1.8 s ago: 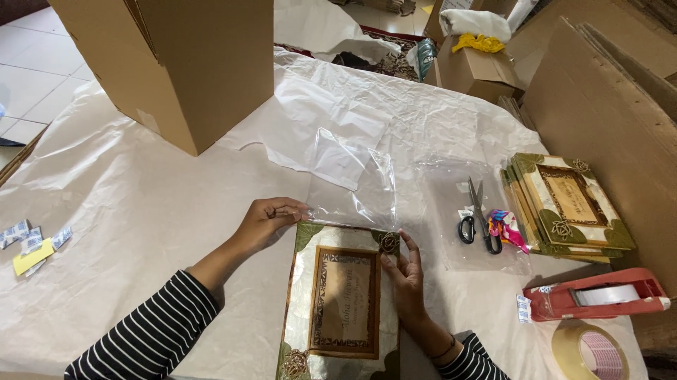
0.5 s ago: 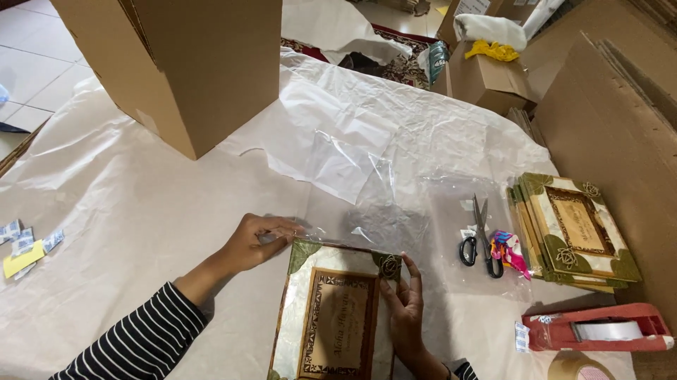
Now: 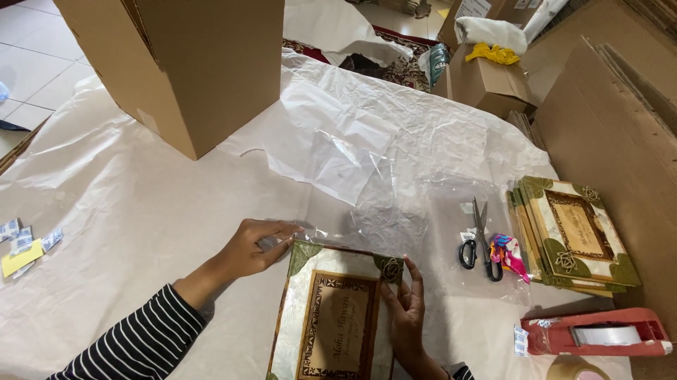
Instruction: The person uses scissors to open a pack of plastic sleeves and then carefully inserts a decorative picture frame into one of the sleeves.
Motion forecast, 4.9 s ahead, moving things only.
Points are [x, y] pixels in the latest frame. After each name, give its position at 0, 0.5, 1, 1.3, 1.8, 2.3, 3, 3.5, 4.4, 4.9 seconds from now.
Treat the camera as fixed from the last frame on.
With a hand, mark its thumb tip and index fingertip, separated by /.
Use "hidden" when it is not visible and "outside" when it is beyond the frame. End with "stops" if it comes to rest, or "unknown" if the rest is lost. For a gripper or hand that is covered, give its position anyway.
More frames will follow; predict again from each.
left hand: [291, 241]/[302, 231] [294, 244]/[301, 227] [293, 246]/[296, 225] [292, 245]/[296, 232] [296, 240]/[300, 232] [292, 239]/[297, 233] [291, 245]/[292, 242] [293, 242]/[296, 232] [291, 244]/[294, 243] [292, 246]/[293, 238]

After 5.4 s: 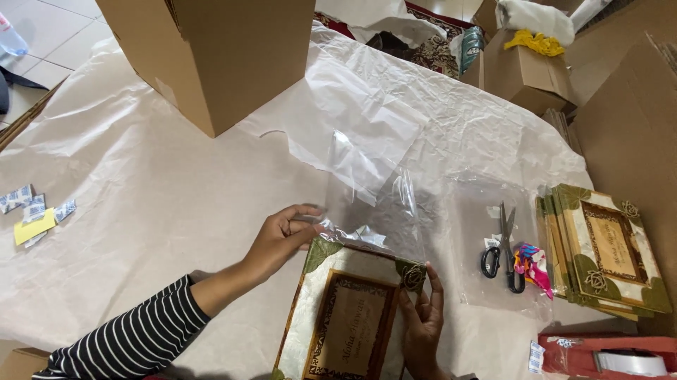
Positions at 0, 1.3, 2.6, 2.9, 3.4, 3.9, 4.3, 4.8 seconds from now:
right hand: [403, 295]/[430, 265] [441, 269]/[430, 256] [422, 264]/[419, 250] [421, 263]/[419, 252] [429, 271]/[425, 263] [424, 272]/[426, 262] [426, 269]/[427, 262] [431, 268]/[431, 265]

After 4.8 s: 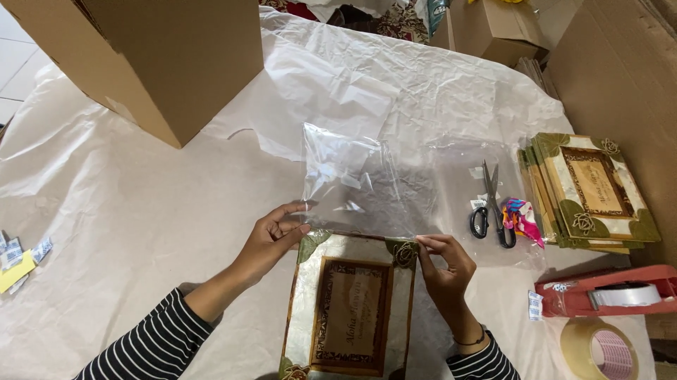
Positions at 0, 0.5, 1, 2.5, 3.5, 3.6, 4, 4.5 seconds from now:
left hand: [307, 227]/[312, 208] [307, 229]/[313, 208] [306, 230]/[309, 205] [299, 238]/[307, 229] [302, 239]/[309, 238] [305, 240]/[311, 237] [301, 240]/[308, 235] [307, 240]/[315, 232]
right hand: [419, 242]/[418, 239] [422, 243]/[422, 242] [421, 241]/[424, 243] [418, 251]/[415, 259] [413, 259]/[420, 240] [412, 258]/[410, 242] [411, 256]/[413, 247] [412, 250]/[411, 248]

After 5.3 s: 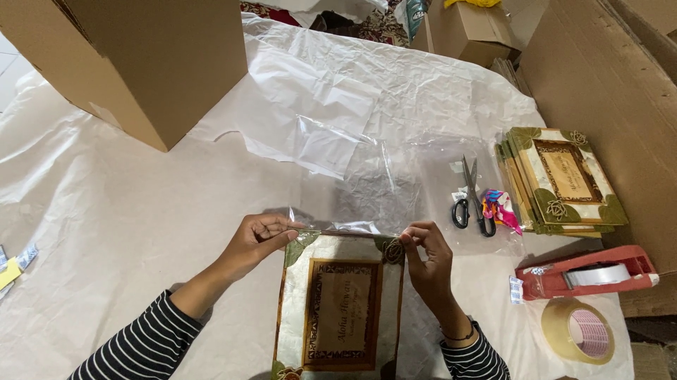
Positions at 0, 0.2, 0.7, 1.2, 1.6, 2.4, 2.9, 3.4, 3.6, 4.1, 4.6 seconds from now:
left hand: [299, 232]/[306, 224] [297, 233]/[306, 226] [298, 232]/[306, 225] [297, 233]/[305, 223] [294, 234]/[302, 225] [298, 233]/[306, 224] [298, 235]/[306, 226] [293, 239]/[302, 232] [297, 239]/[303, 241] [299, 242]/[289, 253] [300, 246]/[284, 259]
right hand: [404, 233]/[401, 238] [404, 232]/[403, 237] [405, 235]/[401, 238] [403, 234]/[405, 234] [402, 239]/[393, 235] [400, 242]/[393, 242] [404, 256]/[407, 260] [407, 263]/[413, 270] [413, 265]/[417, 272] [416, 275]/[421, 282] [441, 256]/[450, 251]

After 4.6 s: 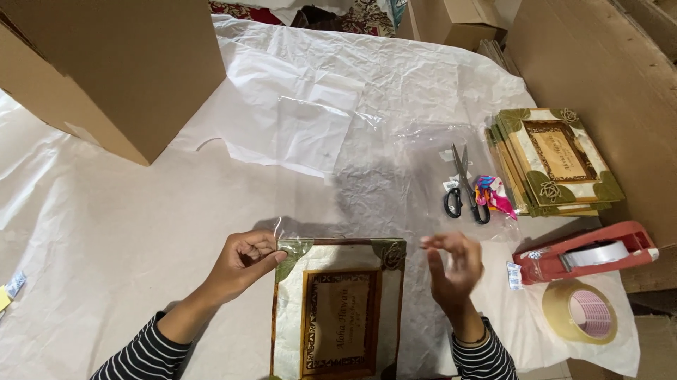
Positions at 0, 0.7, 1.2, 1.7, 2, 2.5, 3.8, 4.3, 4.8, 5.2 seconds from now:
decorative green and white picture frame: [340, 323] [341, 322] [345, 320] [343, 309] [335, 300] [326, 279] [329, 280] [332, 297] [317, 282] [314, 290]
clear plastic sleeve: [336, 175] [338, 177] [343, 168] [348, 146] [346, 109] [318, 92] [335, 113] [332, 124] [316, 111] [314, 116]
left hand: [286, 252]/[270, 267] [287, 254]/[268, 270] [290, 254]/[290, 253] [282, 250]/[289, 235] [264, 271]/[276, 232] [255, 254]/[260, 219] [253, 254]/[258, 223] [255, 245]/[251, 211] [245, 235]/[239, 210] [247, 242]/[241, 216]
right hand: [432, 250]/[440, 244] [406, 249]/[399, 254] [412, 246]/[402, 249] [421, 229]/[410, 226] [435, 228]/[431, 228] [403, 211]/[393, 208] [444, 223]/[401, 207] [407, 275]/[403, 214] [399, 265]/[395, 228] [396, 275]/[389, 241]

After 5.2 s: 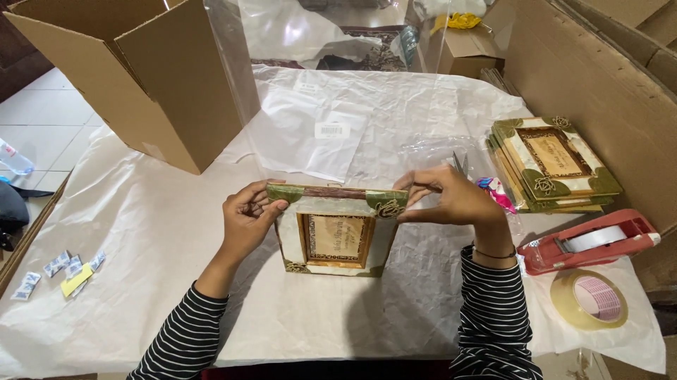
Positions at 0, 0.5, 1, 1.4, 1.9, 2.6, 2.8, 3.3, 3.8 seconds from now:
decorative green and white picture frame: [335, 236] [334, 236] [333, 227] [336, 227] [337, 227] [330, 225] stops
clear plastic sleeve: [333, 97] [329, 101] [317, 96] [312, 94] [307, 96] [300, 95] [302, 99] [310, 102] [311, 105]
left hand: [284, 201]/[279, 181] [283, 203]/[276, 183] [289, 200]/[278, 180] [277, 204]/[268, 191] [281, 204]/[269, 191] [277, 214]/[267, 195] [279, 215]/[268, 194] [282, 211]/[276, 191] [281, 205]/[275, 186]
right hand: [401, 219]/[394, 192] [407, 205]/[406, 196] [400, 183]/[394, 179] [402, 193]/[404, 191] [401, 193]/[410, 197] [399, 187]/[406, 192] [394, 186]/[406, 192] [398, 195]/[414, 197] [394, 198]/[403, 199]

